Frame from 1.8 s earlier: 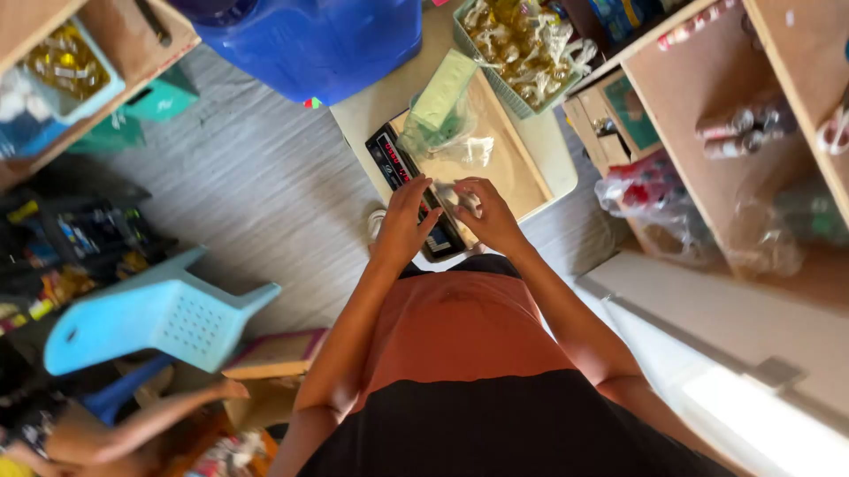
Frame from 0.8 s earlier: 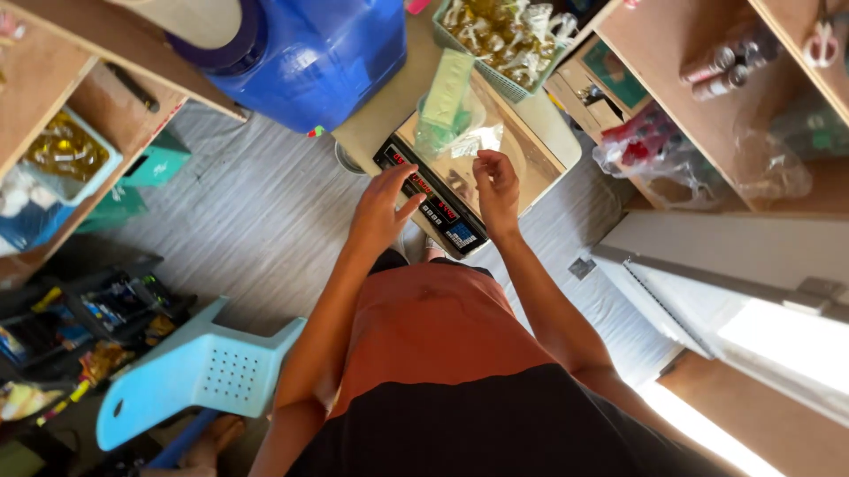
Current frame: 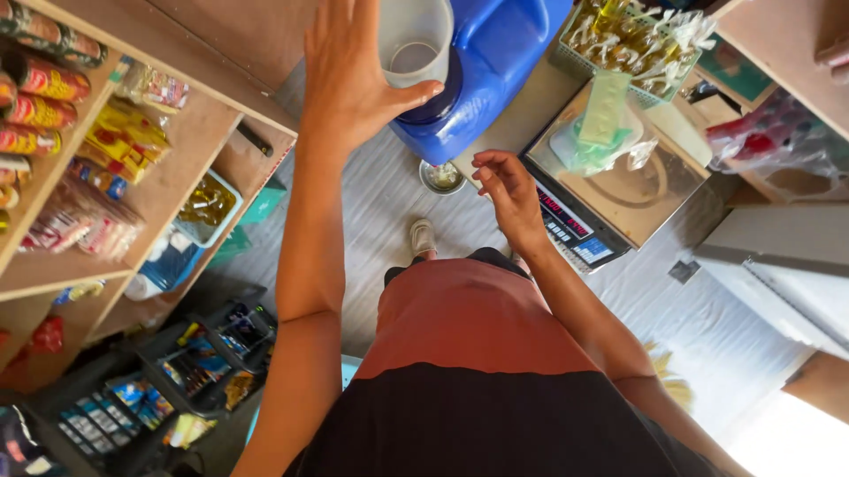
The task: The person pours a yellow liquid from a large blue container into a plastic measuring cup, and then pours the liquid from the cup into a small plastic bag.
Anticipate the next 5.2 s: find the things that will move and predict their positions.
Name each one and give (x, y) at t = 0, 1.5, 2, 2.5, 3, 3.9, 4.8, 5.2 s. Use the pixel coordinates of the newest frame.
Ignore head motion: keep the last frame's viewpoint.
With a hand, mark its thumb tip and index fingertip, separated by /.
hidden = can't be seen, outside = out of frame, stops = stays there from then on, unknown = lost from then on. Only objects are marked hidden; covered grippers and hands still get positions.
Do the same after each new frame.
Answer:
translucent plastic measuring cup: (414, 42) (420, 191) (418, 191) (416, 187) (417, 184) (416, 180) (414, 178) (413, 172)
left hand: (430, 89)/outside (417, 181)/(415, 176) (413, 177)/(416, 167) (412, 178)/(414, 169) (412, 176)/(416, 177) (404, 163)/(406, 165) (398, 173)/(395, 176) (395, 170)/(395, 170)
right hand: (482, 171)/(477, 160) (428, 196)/(436, 195) (428, 182)/(432, 178) (424, 174)/(428, 171) (428, 173)/(429, 171) (429, 179)/(440, 184) (428, 176)/(435, 185) (423, 186)/(435, 191)

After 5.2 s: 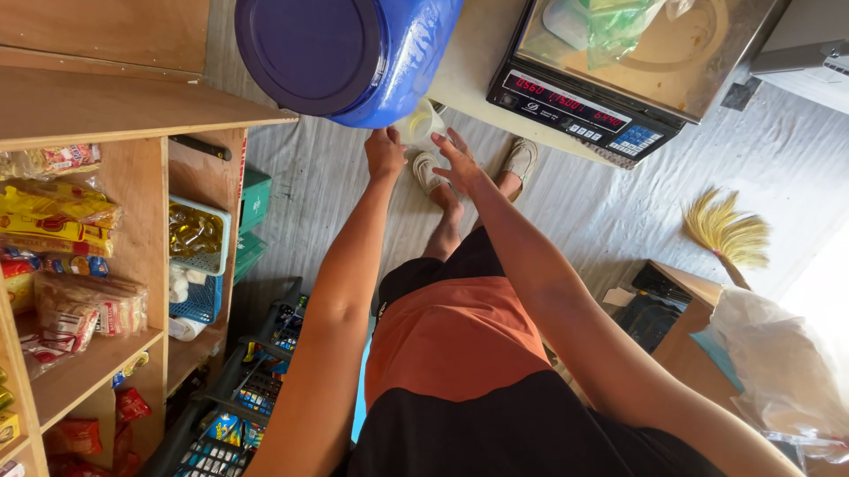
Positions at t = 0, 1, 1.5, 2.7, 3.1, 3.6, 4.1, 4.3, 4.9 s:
left hand: (395, 128)/(394, 126) (388, 118)/(391, 120) (389, 118)/(391, 119) (387, 124)/(389, 132) (392, 126)/(392, 135) (404, 105)/(393, 105) (395, 103)/(397, 108) stops
right hand: (436, 136)/(449, 129) (443, 166)/(441, 165) (441, 160)/(439, 157) (420, 121)/(436, 123) (426, 128)/(438, 125) (426, 126)/(438, 124) stops

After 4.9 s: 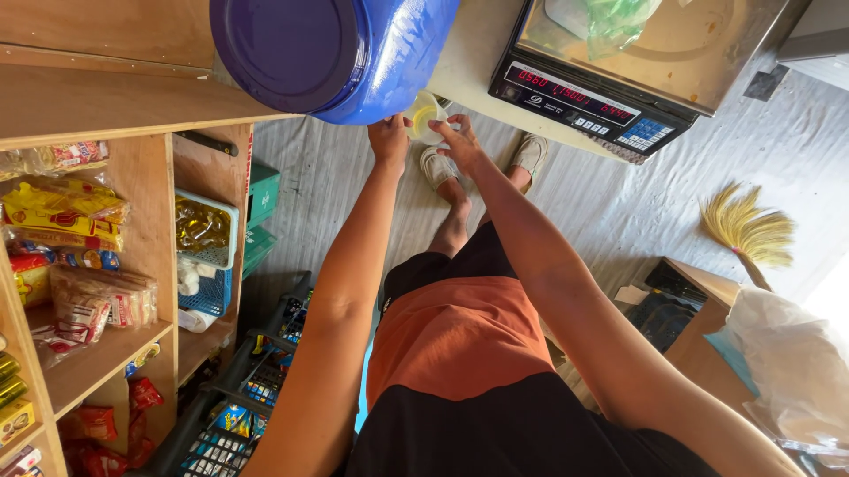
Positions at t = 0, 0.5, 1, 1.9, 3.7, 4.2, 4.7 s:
large blue container with dark lid: (341, 50) (341, 50) (341, 50) (341, 50) (386, 53) (376, 45) (366, 36)
left hand: (400, 103)/(401, 108) (402, 109)/(397, 114) (399, 113)/(395, 110) (400, 115)/(397, 107) outside unknown

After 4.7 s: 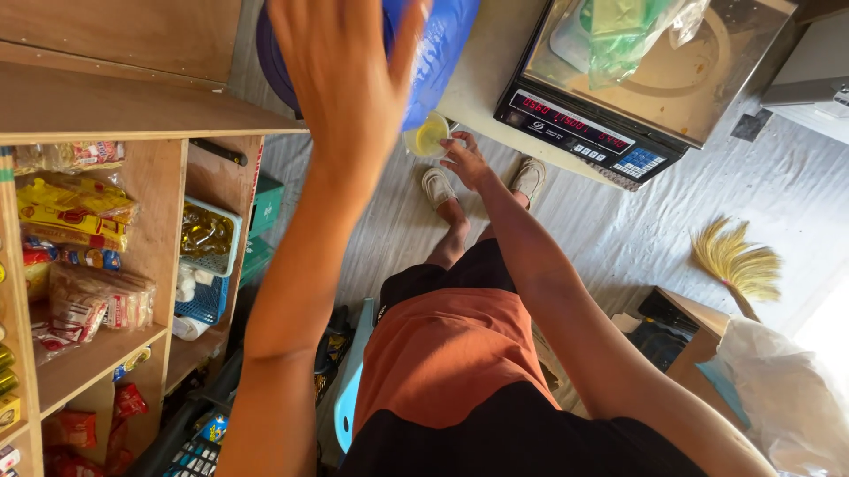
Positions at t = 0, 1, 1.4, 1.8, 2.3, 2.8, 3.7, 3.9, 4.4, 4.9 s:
left hand: (421, 7)/outside (401, 130)/(409, 130) (406, 128)/(412, 132) (404, 130)/(409, 133) (405, 128)/(406, 131) (404, 133)/(409, 134) (408, 128)/(410, 128) (408, 132)/(413, 130) stops

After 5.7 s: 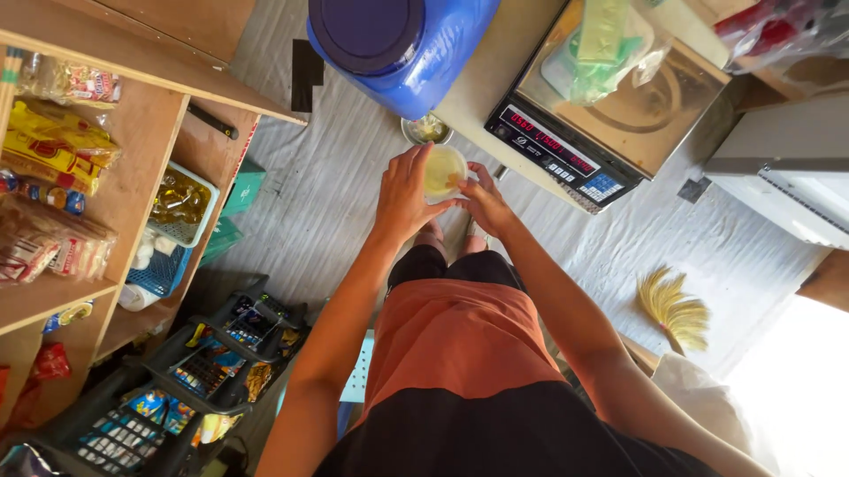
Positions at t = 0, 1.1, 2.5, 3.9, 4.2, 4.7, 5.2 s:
translucent plastic measuring cup: (443, 171) (457, 46) (416, 163) (400, 141) (400, 144) (403, 131) (400, 127)
left hand: (453, 204)/(428, 143) (459, 81)/outside (399, 144)/(385, 129) (387, 130)/(392, 133) (389, 127)/(394, 130) (391, 113)/(395, 116) (384, 111)/(391, 113)
right hand: (462, 181)/(461, 164) (556, 142)/(523, 146) (429, 166)/(434, 154) (402, 120)/(409, 120) (401, 122)/(410, 125) (408, 121)/(410, 120) (408, 119)/(412, 120)

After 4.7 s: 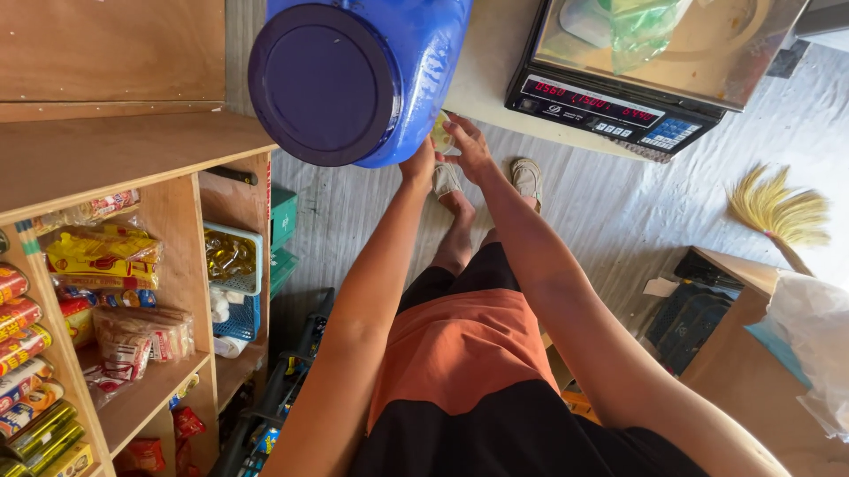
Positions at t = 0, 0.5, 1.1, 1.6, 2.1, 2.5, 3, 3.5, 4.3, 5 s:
left hand: (425, 119)/(430, 120) (417, 120)/(425, 119) (413, 120)/(419, 121) (412, 122)/(416, 122) (404, 122)/(413, 123) (411, 123)/(417, 126) (413, 125)/(417, 127) (411, 124)/(417, 125) (431, 135)/(419, 132) unknown

